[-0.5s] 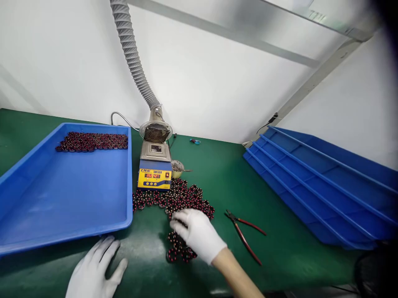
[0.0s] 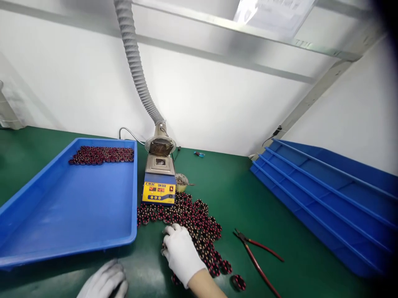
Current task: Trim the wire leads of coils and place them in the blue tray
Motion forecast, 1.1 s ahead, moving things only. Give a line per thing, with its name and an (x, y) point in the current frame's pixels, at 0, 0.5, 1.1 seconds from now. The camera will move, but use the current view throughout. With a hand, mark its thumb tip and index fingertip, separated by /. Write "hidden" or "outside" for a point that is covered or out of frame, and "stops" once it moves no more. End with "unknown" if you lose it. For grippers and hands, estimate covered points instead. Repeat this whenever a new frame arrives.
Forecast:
black ring coil with copper windings: (165, 247) (178, 185) (168, 190)
left hand: (127, 284)/(126, 275) (175, 201)/(174, 176) (170, 193)/(172, 184)
right hand: (165, 252)/(164, 250) (180, 182)/(175, 175) (179, 182)/(172, 180)

